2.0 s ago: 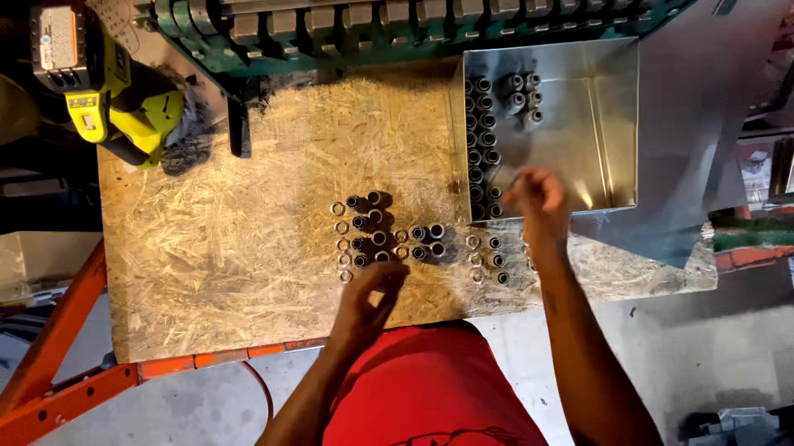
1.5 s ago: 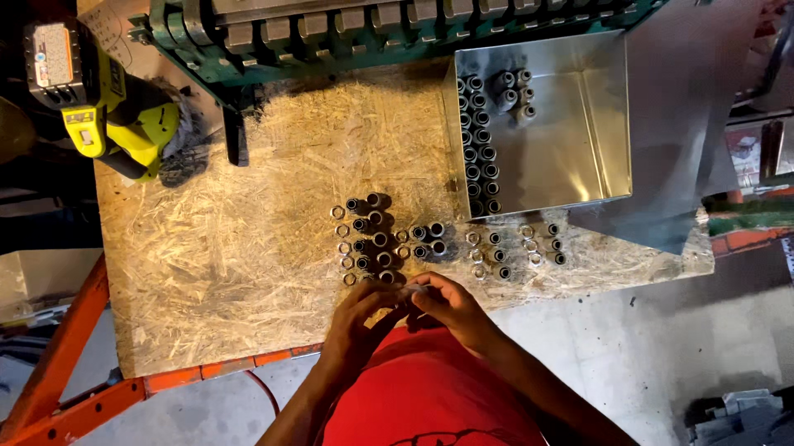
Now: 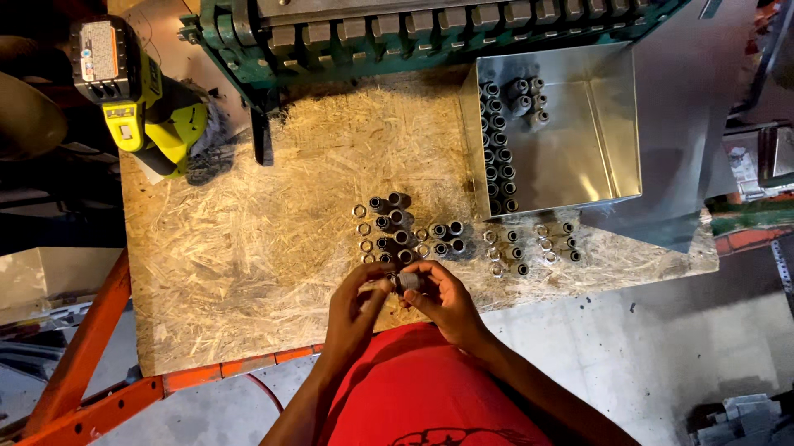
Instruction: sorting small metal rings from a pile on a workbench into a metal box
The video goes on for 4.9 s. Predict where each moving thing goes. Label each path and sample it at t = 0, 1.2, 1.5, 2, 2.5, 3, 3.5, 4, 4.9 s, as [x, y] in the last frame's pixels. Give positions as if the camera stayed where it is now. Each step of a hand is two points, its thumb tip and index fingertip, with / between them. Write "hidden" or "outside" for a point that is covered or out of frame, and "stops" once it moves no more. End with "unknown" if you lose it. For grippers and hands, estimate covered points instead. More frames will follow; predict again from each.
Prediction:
gray threaded connector body: [398, 282] [433, 284] [436, 284] [457, 267] [467, 258] [468, 251] [462, 263] [462, 267] [455, 281]
gray connector cap: [411, 281] [444, 283] [445, 286] [468, 268] [481, 260] [480, 253] [474, 262] [472, 266] [464, 279]
metal lock ring: [393, 282] [432, 284] [430, 284] [420, 227] [420, 224] [420, 220] stops
left hand: [388, 278]/[392, 264] [431, 293]/[430, 278] [433, 283]/[428, 276] [423, 239]/[417, 226] [424, 211]/[422, 209] [450, 232]/[453, 218] [471, 269]/[459, 262] [464, 270]/[457, 264] [458, 283]/[449, 278]
right hand: [405, 292]/[405, 272] [437, 298]/[436, 277] [440, 301]/[443, 277] [463, 280]/[466, 262] [475, 271]/[479, 254] [476, 266]/[477, 245] [472, 271]/[466, 254] [469, 273]/[463, 259] [467, 287]/[458, 273]

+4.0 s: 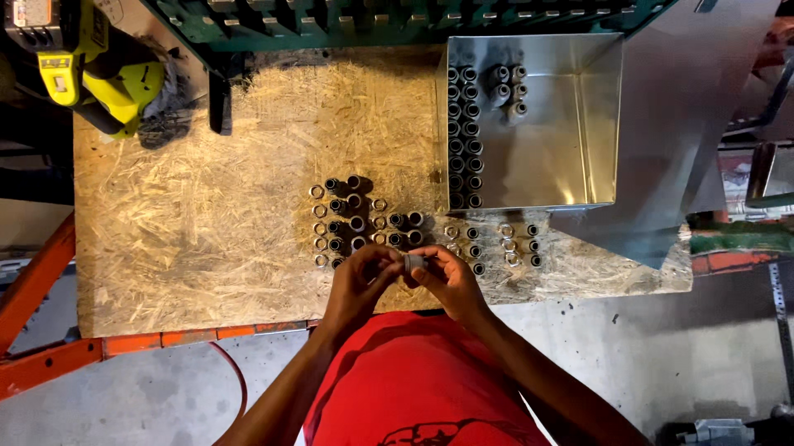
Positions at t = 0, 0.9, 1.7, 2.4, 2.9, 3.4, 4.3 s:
gray threaded connector body: [404, 263] [394, 278] [391, 275] [390, 263] [391, 266] [392, 253] [386, 183]
gray connector cap: [417, 263] [405, 278] [402, 273] [403, 265] [404, 266] [421, 248] [411, 186]
left hand: [402, 266]/[399, 259] [393, 279]/[389, 273] [399, 294]/[399, 280] [393, 266]/[391, 257] [384, 260]/[396, 252] [384, 255]/[397, 244] [391, 195]/[398, 174]
right hand: [411, 270]/[411, 254] [407, 284]/[404, 269] [405, 279]/[403, 267] [404, 276]/[404, 257] [407, 273]/[407, 251] [421, 261]/[422, 237] [420, 197]/[410, 177]

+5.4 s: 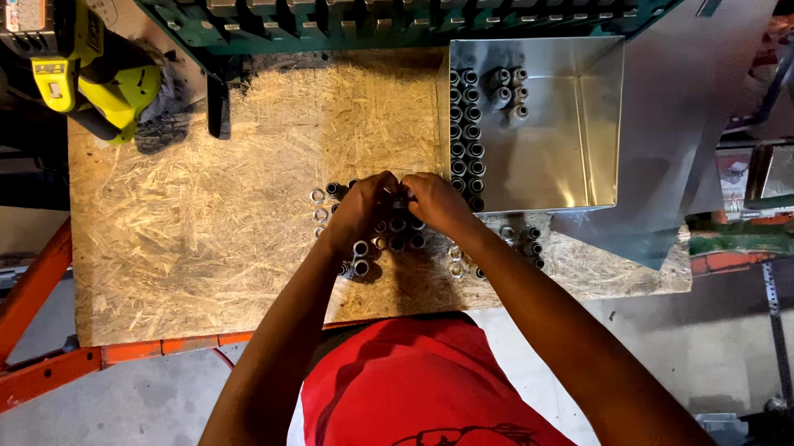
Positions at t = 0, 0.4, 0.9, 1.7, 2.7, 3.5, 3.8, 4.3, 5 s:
gray threaded connector body: [521, 111] [521, 111] [521, 111] [521, 111] [520, 120] [409, 245] [386, 245] [349, 257] [318, 266]
gray connector cap: [517, 115] [517, 115] [517, 115] [517, 115] [517, 124] [417, 245] [396, 244] [363, 257] [333, 268]
metal lock ring: hidden hidden hidden hidden hidden hidden hidden [348, 258] [318, 263]
left hand: [396, 207]/[398, 189] [398, 208]/[398, 191] [391, 206]/[396, 190] [393, 205]/[396, 189] [383, 239]/[390, 232] [401, 255]/[402, 240] [385, 253]/[381, 242] [351, 267]/[351, 248] [318, 264]/[319, 252]
right hand: [412, 204]/[402, 186] [408, 202]/[395, 185] [406, 200]/[394, 180] [416, 190]/[405, 176] [511, 124]/[526, 111] [418, 254]/[417, 234] [387, 263]/[391, 236] [350, 270]/[360, 243] [319, 280]/[331, 256]

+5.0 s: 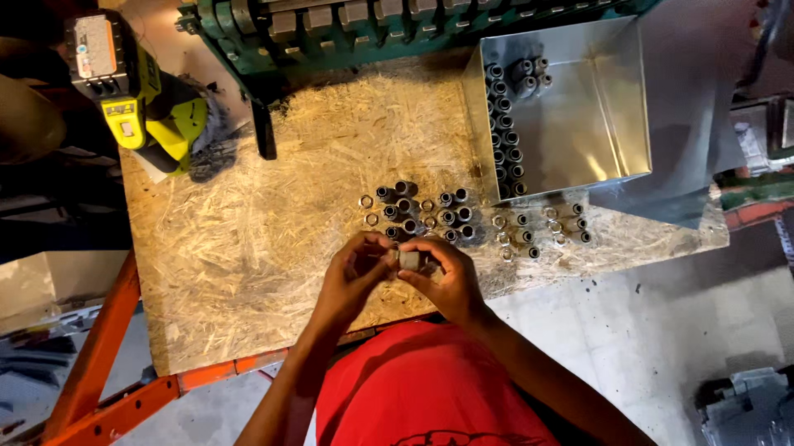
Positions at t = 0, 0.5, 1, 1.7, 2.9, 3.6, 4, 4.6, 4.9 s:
gray threaded connector body: [397, 258] [392, 258] [391, 255] [394, 247] [394, 227] [398, 232] [400, 233] [405, 217] [394, 225]
gray connector cap: [409, 259] [407, 257] [406, 256] [408, 248] [409, 228] [411, 232] [414, 234] [417, 221] [407, 228]
metal lock ring: [393, 256] [390, 256] [389, 255] [391, 248] [347, 188] [355, 183] stops
left hand: [396, 257]/[391, 246] [391, 255]/[384, 231] [374, 240]/[382, 237] [394, 255]/[394, 233] [353, 184]/[353, 181] [355, 183]/[358, 181] [363, 184]/[367, 183] [401, 229]/[402, 219] [393, 232]/[391, 222]
right hand: [396, 273]/[404, 249] [397, 268]/[402, 247] [395, 268]/[402, 247] [398, 259]/[404, 240] [396, 241]/[402, 220] [400, 244]/[405, 222] [402, 246]/[407, 226] [409, 228]/[411, 216] [397, 239]/[405, 221]

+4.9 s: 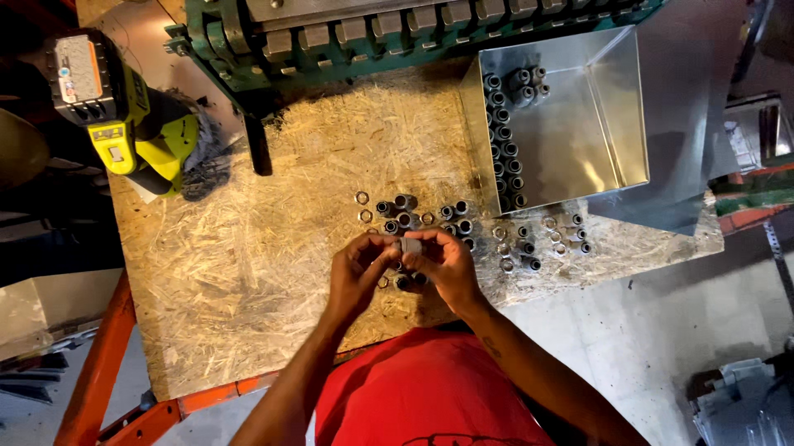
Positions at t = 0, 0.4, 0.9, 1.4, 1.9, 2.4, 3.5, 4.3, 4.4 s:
gray threaded connector body: [399, 245] [390, 253] [384, 255] [383, 255] [383, 255] [382, 264] [360, 262] [345, 249] [349, 254]
gray connector cap: [412, 247] [405, 250] [399, 252] [396, 253] [396, 253] [394, 261] [368, 261] [359, 244] [360, 250]
left hand: [399, 252]/[396, 241] [388, 263]/[385, 244] [388, 264]/[382, 250] [378, 252]/[379, 258] [380, 257]/[378, 249] [394, 278]/[384, 255] [353, 252]/[369, 258] [356, 254]/[348, 238] [345, 250]/[352, 242]
right hand: [402, 257]/[409, 237] [396, 258]/[401, 237] [395, 259]/[397, 243] [394, 258]/[398, 239] [391, 265]/[395, 243] [391, 267]/[394, 243] [370, 272]/[362, 256] [361, 254]/[359, 237] [360, 261]/[358, 245]

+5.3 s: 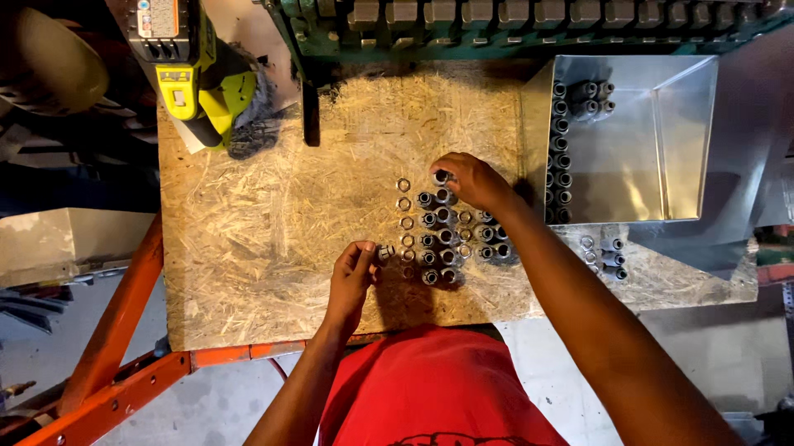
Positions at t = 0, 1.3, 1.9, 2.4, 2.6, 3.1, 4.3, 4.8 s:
gray threaded connector body: [385, 253] [424, 178] [426, 180] stops
gray connector with lock ring: [607, 105] [607, 105] [607, 105] [607, 105] [607, 105] [606, 106] [527, 288] [519, 291]
left hand: [371, 244]/[379, 252] [362, 254]/[365, 252] [367, 258]/[371, 258] [376, 265]/[376, 260] [383, 268]/[381, 262] [374, 290]/[372, 286] [513, 303]/[521, 290] [500, 296]/[491, 286]
right hand: [448, 187]/[435, 172] [427, 182]/[425, 176] [429, 186]/[426, 178] [520, 179]/[521, 172] [585, 167]/[588, 162] [589, 120]/[596, 96] [516, 294]/[500, 279] [506, 305]/[496, 285]

